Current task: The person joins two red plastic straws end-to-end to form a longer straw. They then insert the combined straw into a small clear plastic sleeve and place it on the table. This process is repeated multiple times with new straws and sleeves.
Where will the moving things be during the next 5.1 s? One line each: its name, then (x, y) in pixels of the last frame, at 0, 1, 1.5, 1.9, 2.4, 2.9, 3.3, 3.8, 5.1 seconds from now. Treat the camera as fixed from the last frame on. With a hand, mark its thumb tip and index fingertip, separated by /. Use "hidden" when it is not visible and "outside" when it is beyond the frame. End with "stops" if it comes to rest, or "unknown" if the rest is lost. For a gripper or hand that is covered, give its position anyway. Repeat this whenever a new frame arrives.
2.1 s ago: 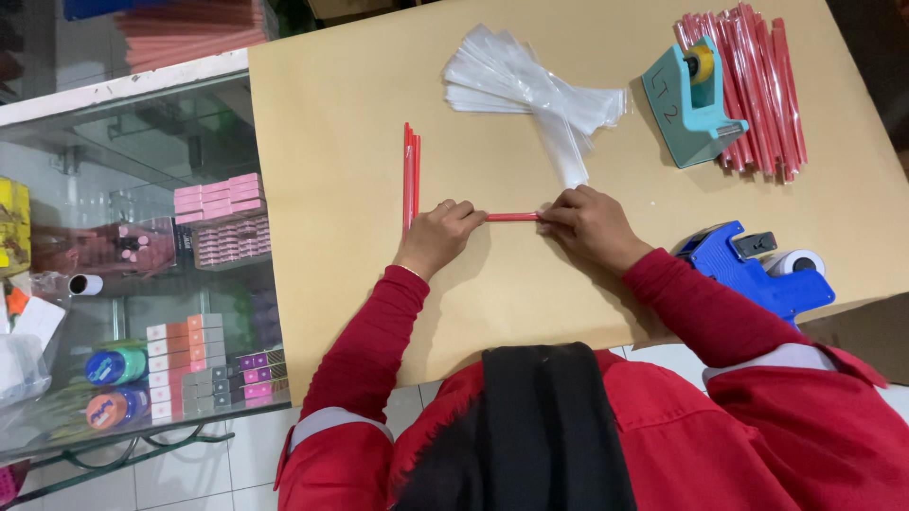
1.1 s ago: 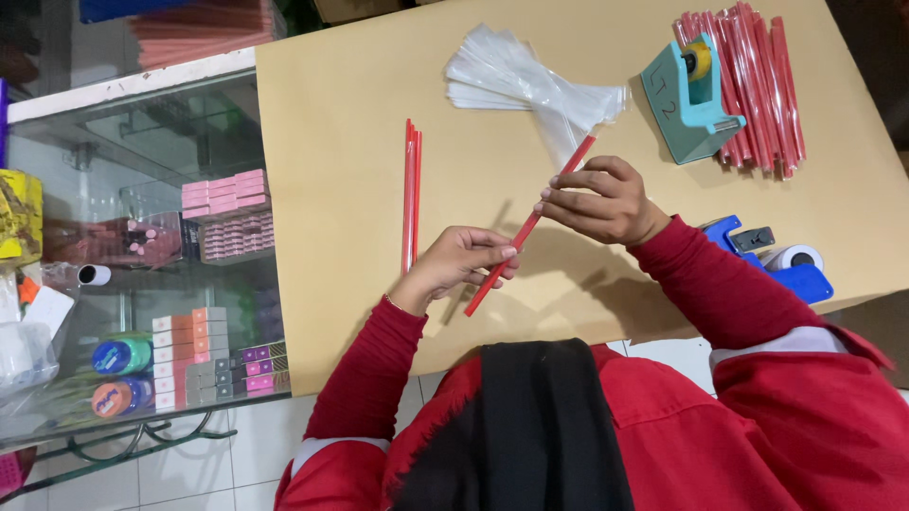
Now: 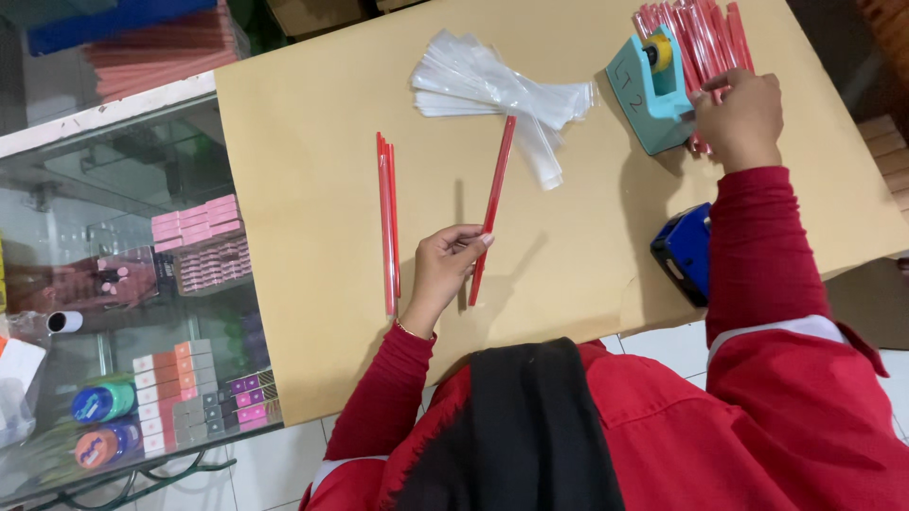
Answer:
red straws wrapped in clear sleeve: (491, 212) (488, 195) (488, 188) (482, 189) (486, 191) (483, 190) (489, 198) (498, 217) (562, 136)
left hand: (489, 239)/(487, 231) (493, 227)/(488, 220) (499, 229)/(490, 217) (494, 230)/(485, 219) (497, 236)/(487, 222) (493, 237)/(487, 224) (504, 254)/(492, 225) (509, 261)/(488, 218) (509, 250)/(509, 239)
right hand: (695, 92)/(706, 86) (668, 148)/(668, 147) (510, 203)/(508, 200) (494, 203)/(496, 200) (492, 197)/(499, 201) (483, 228)/(485, 198) (485, 203)/(486, 205) (503, 244)/(491, 212) (551, 145)/(548, 144)

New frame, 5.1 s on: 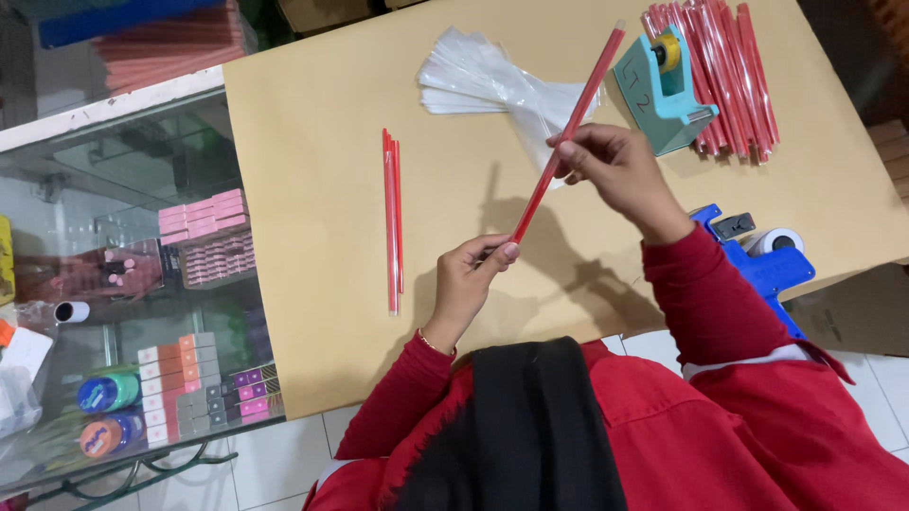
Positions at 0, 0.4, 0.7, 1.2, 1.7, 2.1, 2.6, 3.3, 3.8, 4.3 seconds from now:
red straws wrapped in clear sleeve: (567, 135) (527, 144) (530, 148) (511, 139) (476, 110) (487, 112) (477, 116) (484, 125) (474, 119) (495, 129)
left hand: (512, 248)/(512, 237) (496, 250)/(497, 236) (496, 252)/(496, 239) (494, 248)/(493, 236) (489, 232)/(483, 217) (486, 236)/(474, 214) (483, 239)/(470, 215) (492, 244)/(479, 222) (481, 244)/(471, 219) (486, 243)/(479, 227)
right hand: (556, 143)/(552, 143) (705, 101)/(709, 99) (699, 97)/(701, 105) (699, 134)/(694, 138) (536, 190)/(537, 187) (496, 206)/(496, 207) (486, 209)/(485, 209) (487, 192)/(481, 191) (473, 240)/(477, 189) (514, 175)/(488, 191)

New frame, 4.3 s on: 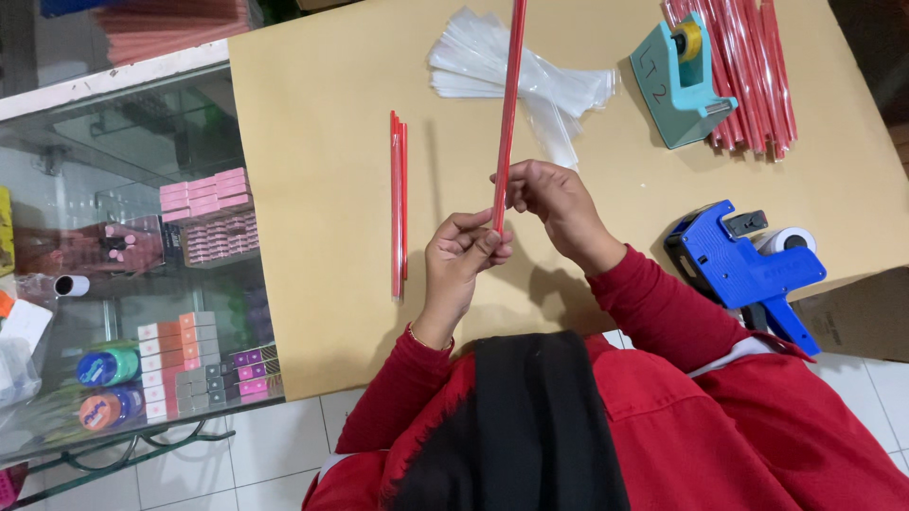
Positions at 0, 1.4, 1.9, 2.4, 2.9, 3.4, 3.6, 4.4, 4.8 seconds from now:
red straws wrapped in clear sleeve: (510, 114) (470, 176) (503, 199) (522, 206) (503, 194) (499, 191) (496, 187) (495, 219) (491, 217)
left hand: (495, 231)/(488, 215) (476, 187)/(477, 173) (507, 211)/(506, 199) (521, 209)/(517, 192) (504, 200)/(500, 189) (499, 198)/(496, 189) (497, 195)/(493, 184) (495, 204)/(488, 193) (491, 206)/(488, 193)
right hand: (528, 162)/(499, 178) (483, 269)/(484, 250) (499, 169)/(509, 156) (524, 169)/(533, 156) (714, 95)/(714, 99) (731, 122)/(722, 122) (706, 133)/(705, 134) (507, 158)/(509, 150) (498, 152)/(502, 145)

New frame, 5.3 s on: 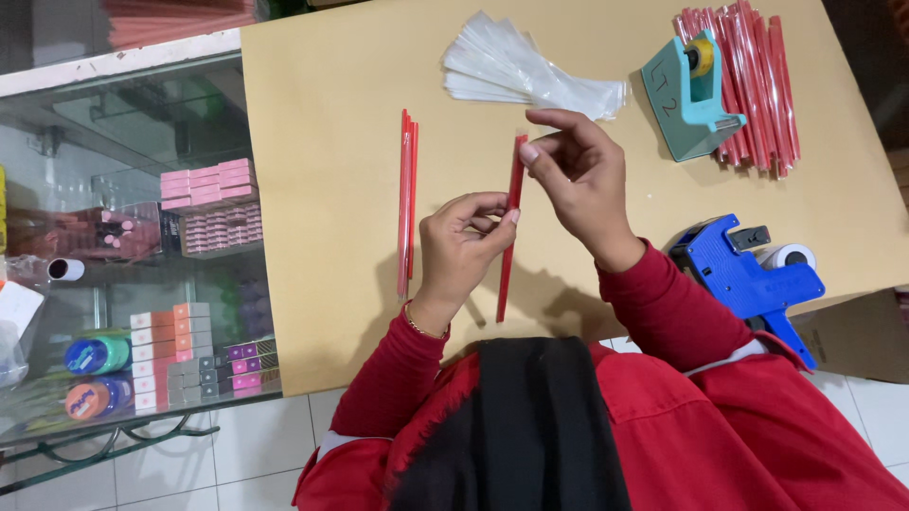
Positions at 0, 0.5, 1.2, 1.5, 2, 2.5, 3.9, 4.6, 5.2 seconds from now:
left hand: (513, 214)/(511, 202) (516, 222)/(516, 208) (512, 213)/(512, 201) (524, 217)/(517, 182) (524, 212)/(521, 205) (522, 212)/(526, 212) (532, 216)/(524, 203) (532, 208)/(525, 197) (517, 205)/(517, 198)
right hand: (521, 147)/(528, 115) (509, 170)/(507, 140) (523, 190)/(529, 138) (532, 188)/(549, 172) (531, 205)/(538, 194) (528, 210)/(536, 204) (538, 207)/(537, 195) (540, 192)/(538, 196) (730, 115)/(731, 114)

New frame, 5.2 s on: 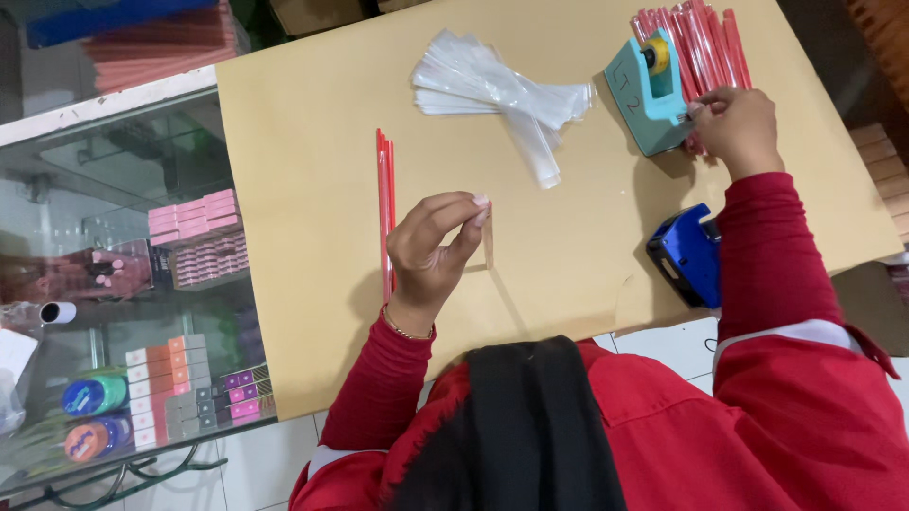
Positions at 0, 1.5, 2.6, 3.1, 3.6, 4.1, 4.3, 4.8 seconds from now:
red straws wrapped in clear sleeve: (487, 231) (490, 227) (501, 229) (487, 237) (486, 235) (485, 233) (482, 231) (512, 194)
left hand: (479, 213)/(478, 207) (488, 210)/(491, 214) (495, 221)/(507, 200) (486, 219)/(487, 213) (476, 211)/(478, 209) (481, 216)/(476, 214) (473, 213)/(465, 206) (507, 249)/(506, 238)
right hand: (691, 108)/(692, 107) (510, 202)/(507, 136) (514, 220)/(521, 187) (479, 222)/(489, 194) (487, 213)/(486, 202) (488, 210)/(485, 209) (522, 185)/(501, 146) (517, 145)/(507, 140)

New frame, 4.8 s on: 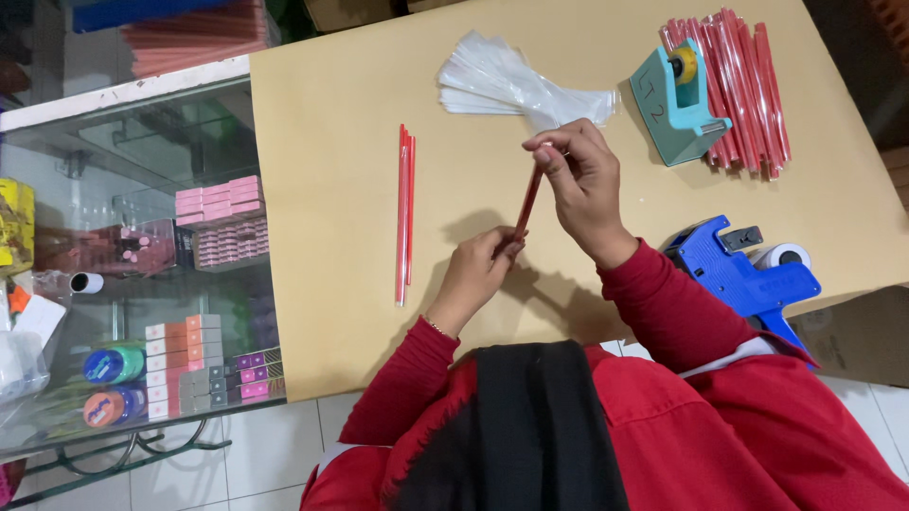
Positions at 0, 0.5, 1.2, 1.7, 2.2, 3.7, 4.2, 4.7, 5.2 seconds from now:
red straws wrapped in clear sleeve: (531, 194) (548, 158) (759, 99) hidden hidden hidden hidden hidden hidden
clear plastic sleeve: hidden (559, 142) (559, 142) (557, 139) (570, 200) hidden hidden hidden hidden
red plastic straw: hidden hidden hidden hidden hidden (407, 201) (494, 184) (524, 122) (539, 113)
red plastic straw: hidden hidden hidden hidden hidden (410, 209) (490, 186) (496, 183) (496, 183)
left hand: (523, 248)/(522, 238) (518, 247)/(517, 231) (421, 238)/(398, 210) (407, 242)/(396, 219) (409, 238)/(402, 223) (353, 252)/(352, 250) (410, 227)/(407, 223) (465, 224)/(458, 217) (472, 232)/(467, 221)
right hand: (539, 146)/(530, 140) (528, 224)/(526, 189) (753, 117)/(743, 112) (559, 168)/(578, 164) (571, 190)/(566, 185) (403, 234)/(399, 226) (496, 199)/(505, 186) (512, 146)/(517, 136) (524, 137)/(533, 130)

